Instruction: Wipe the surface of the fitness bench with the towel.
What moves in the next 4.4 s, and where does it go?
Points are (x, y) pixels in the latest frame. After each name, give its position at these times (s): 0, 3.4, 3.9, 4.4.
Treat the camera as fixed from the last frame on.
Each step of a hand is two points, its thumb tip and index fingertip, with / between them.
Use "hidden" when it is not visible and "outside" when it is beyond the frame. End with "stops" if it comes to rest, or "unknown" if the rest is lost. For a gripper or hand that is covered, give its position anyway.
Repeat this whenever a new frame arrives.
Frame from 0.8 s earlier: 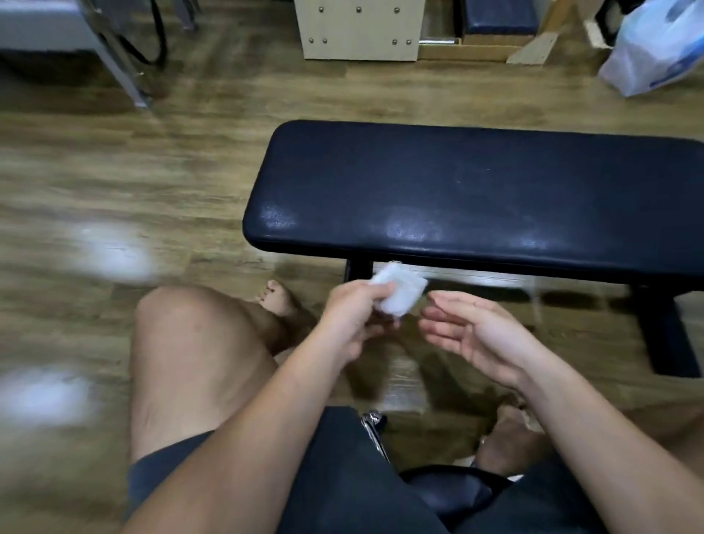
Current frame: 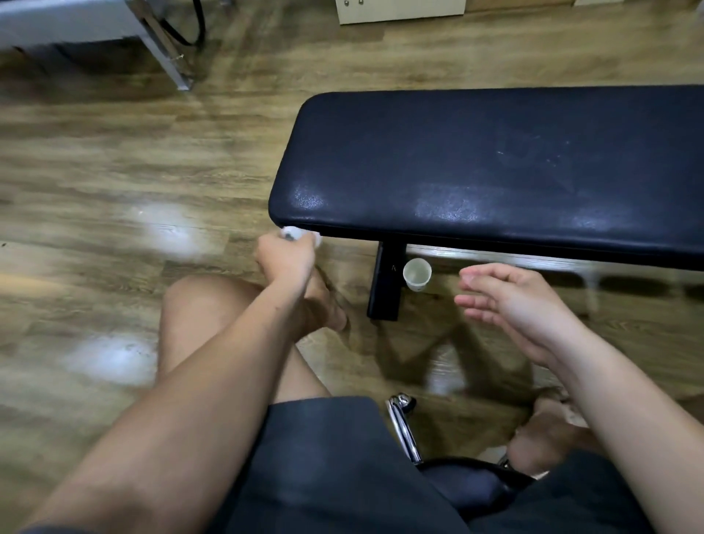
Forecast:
small white towel: (299, 235) outside outside outside
right hand: (463, 277)/(459, 277) outside outside outside

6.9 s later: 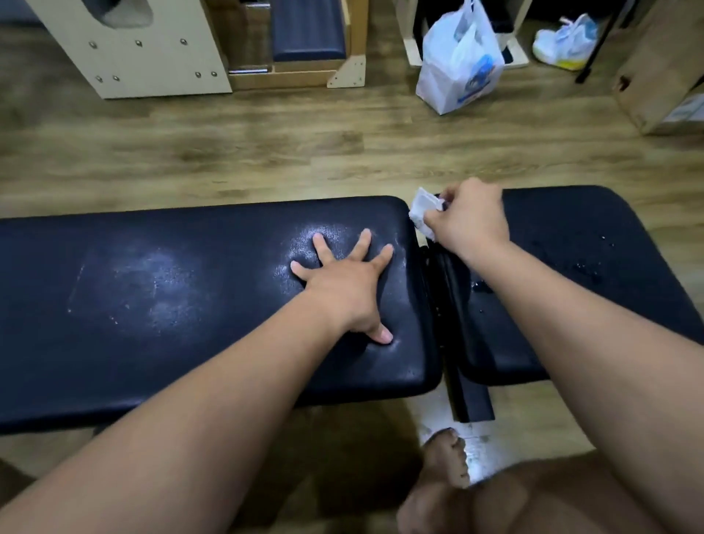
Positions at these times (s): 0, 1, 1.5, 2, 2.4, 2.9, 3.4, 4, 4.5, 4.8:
small white towel: (426, 210) (419, 227) (418, 225) (424, 236) (411, 205) (429, 292) (368, 296) (253, 266) (413, 185) (279, 188)
left hand: (390, 341)/(389, 243) (390, 336)/(389, 240) (387, 339)/(392, 243) (388, 339)/(393, 243) (387, 338)/(391, 242) (380, 321)/(369, 237) (311, 361)/(293, 297) (245, 285)/(245, 295) (264, 305)/(243, 250) (264, 305)/(243, 247)
right hand: (436, 211)/(441, 214) (423, 216)/(422, 222) (419, 210)/(418, 222) (423, 221)/(430, 227) (424, 199)/(420, 201) (436, 303)/(428, 291) (396, 327)/(386, 311) (265, 292)/(275, 281) (409, 189)/(428, 187) (272, 192)/(281, 195)

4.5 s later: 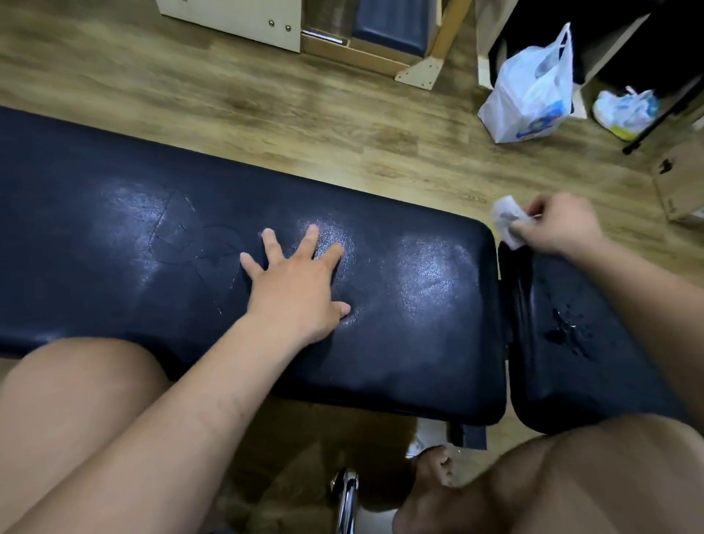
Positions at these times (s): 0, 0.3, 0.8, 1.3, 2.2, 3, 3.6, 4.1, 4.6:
small white towel: (510, 220) (379, 182) (500, 223) (408, 190) (250, 154) outside outside outside outside
left hand: (351, 300)/(339, 238) (350, 300)/(338, 234) (349, 299)/(339, 235) (346, 306)/(341, 245) (67, 263)/(59, 167) (34, 228)/(8, 142) unknown
right hand: (507, 223)/(524, 227) (372, 184)/(377, 190) (502, 216)/(497, 220) (418, 199)/(425, 194) (253, 155)/(244, 164) outside outside outside outside

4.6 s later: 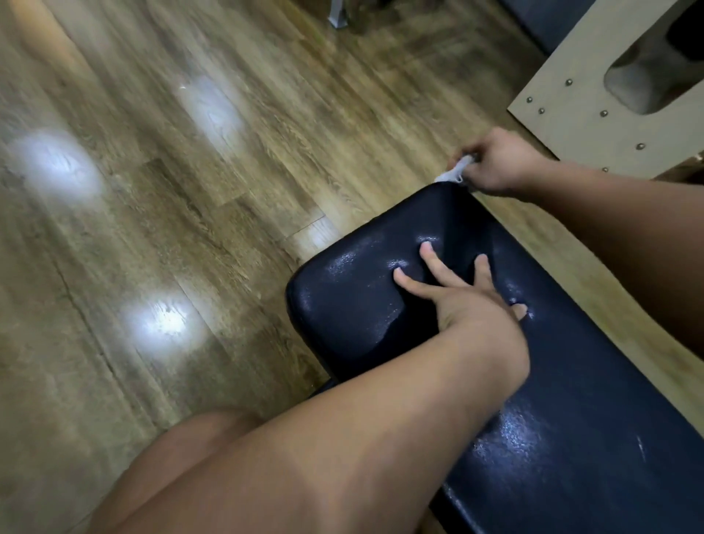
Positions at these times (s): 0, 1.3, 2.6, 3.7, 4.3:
small white towel: (455, 172) outside outside hidden hidden
right hand: (464, 169)/(452, 171) outside outside unknown

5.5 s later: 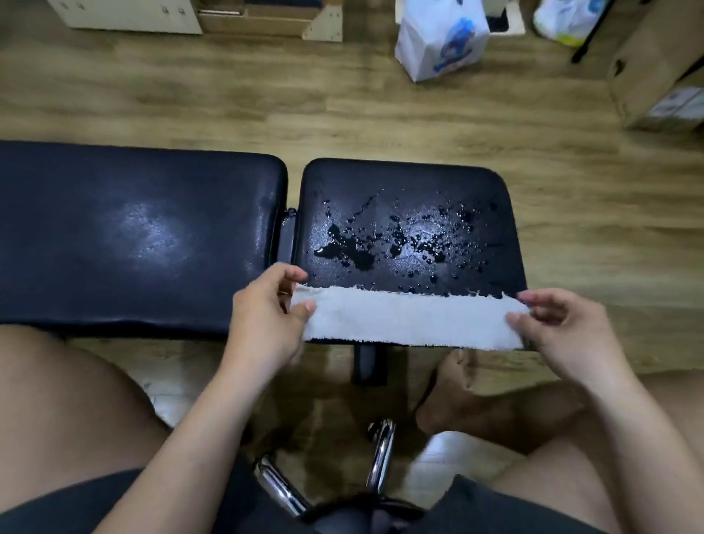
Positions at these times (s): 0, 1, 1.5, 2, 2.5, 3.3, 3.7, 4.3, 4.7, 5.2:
small white towel: (408, 317) (399, 319) (375, 306) (443, 305) (343, 301) (391, 374) (345, 379) (354, 330) (316, 300) (325, 255)
left hand: (309, 298)/(306, 274) (366, 373)/(377, 305) (364, 372)/(376, 299) (414, 368)/(434, 295) (294, 342)/(324, 299) (358, 397)/(370, 396) (347, 375)/(356, 359) (351, 352)/(350, 335) (284, 328)/(281, 328) (268, 273)/(269, 243)
right hand: (513, 317)/(518, 303) (408, 369)/(440, 319) (393, 360)/(408, 296) (468, 368)/(492, 298) (363, 358)/(354, 318) (446, 292)/(458, 263) (331, 476)/(324, 473) (355, 286)/(349, 275) (311, 252)/(311, 229) (301, 297)/(317, 261)

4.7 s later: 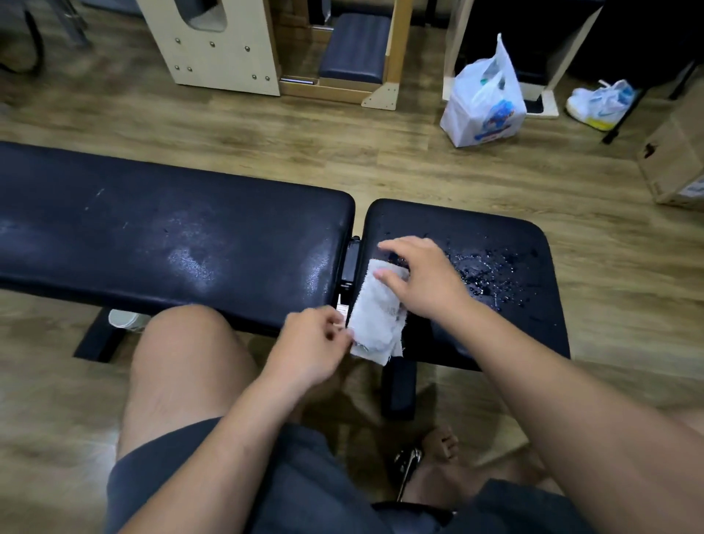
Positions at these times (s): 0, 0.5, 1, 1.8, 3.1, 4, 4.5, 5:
small white towel: (378, 310) (385, 277) (399, 208) (494, 297) (540, 305) (459, 270) (557, 268) (443, 257)
left hand: (350, 330)/(346, 330) (336, 285)/(337, 262) stops
right hand: (380, 269)/(379, 252) (362, 309)/(375, 282) (382, 220)/(392, 202) (475, 342)/(478, 324) (538, 339)/(538, 314) (473, 308)/(459, 281) (530, 295)/(536, 265) (458, 299)/(437, 270)

